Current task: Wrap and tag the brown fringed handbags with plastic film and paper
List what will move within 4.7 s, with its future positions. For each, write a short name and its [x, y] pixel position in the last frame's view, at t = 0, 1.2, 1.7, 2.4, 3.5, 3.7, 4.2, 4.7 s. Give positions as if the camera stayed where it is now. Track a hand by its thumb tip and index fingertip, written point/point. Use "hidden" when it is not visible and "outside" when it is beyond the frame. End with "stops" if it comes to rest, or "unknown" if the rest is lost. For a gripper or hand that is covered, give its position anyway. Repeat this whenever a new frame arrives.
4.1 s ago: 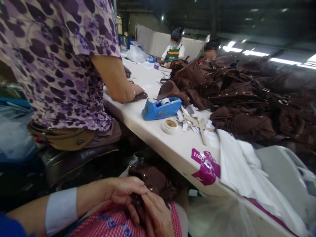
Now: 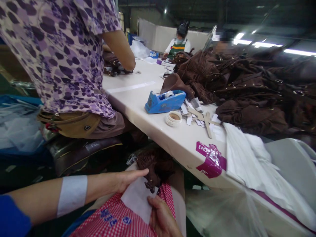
white wrapping sheet: [138, 199] [143, 199] [138, 199] [140, 200] [143, 197] [142, 197] [143, 196] [143, 194]
left hand: [149, 176]/[150, 188] [146, 193]/[148, 182] [146, 195]/[148, 191] [148, 196]/[148, 190] [151, 191]/[148, 195] [152, 189]/[149, 193] [153, 185]/[149, 187] [150, 182]/[147, 186]
right hand: [147, 198]/[146, 191] [153, 193]/[152, 194] unknown

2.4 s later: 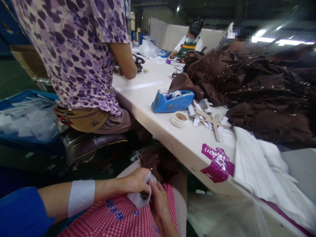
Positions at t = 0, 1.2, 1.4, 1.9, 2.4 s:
left hand: [150, 193]/[150, 187] [153, 188]/[149, 191] [154, 186]/[151, 190] [155, 183]/[151, 184] [152, 179]/[150, 183]
right hand: [150, 179]/[148, 180] [155, 183]/[155, 190] [151, 185]/[153, 189] [147, 186]/[150, 184] [153, 180]/[149, 187]

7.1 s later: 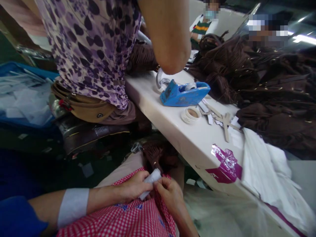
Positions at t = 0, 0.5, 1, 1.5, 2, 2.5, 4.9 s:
left hand: [154, 188]/[153, 182] [157, 179]/[154, 183] [159, 178]/[157, 182] [159, 179]/[160, 183] [156, 187]/[151, 176] [154, 185]/[159, 181] unknown
right hand: [155, 182]/[156, 191] [156, 184]/[157, 194] [155, 184]/[158, 180] [153, 188]/[151, 190] [157, 179]/[149, 177] [156, 178]/[150, 178] outside

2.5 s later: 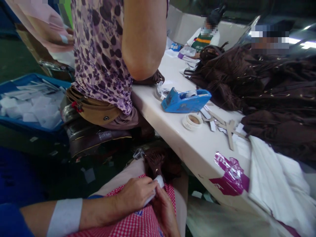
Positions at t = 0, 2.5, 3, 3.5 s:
brown fringed handbag: [159, 163] hidden [188, 81] [188, 81]
white wrapping sheet: [156, 186] hidden [197, 70] [197, 70]
right hand: [156, 185]/[151, 185] outside outside unknown

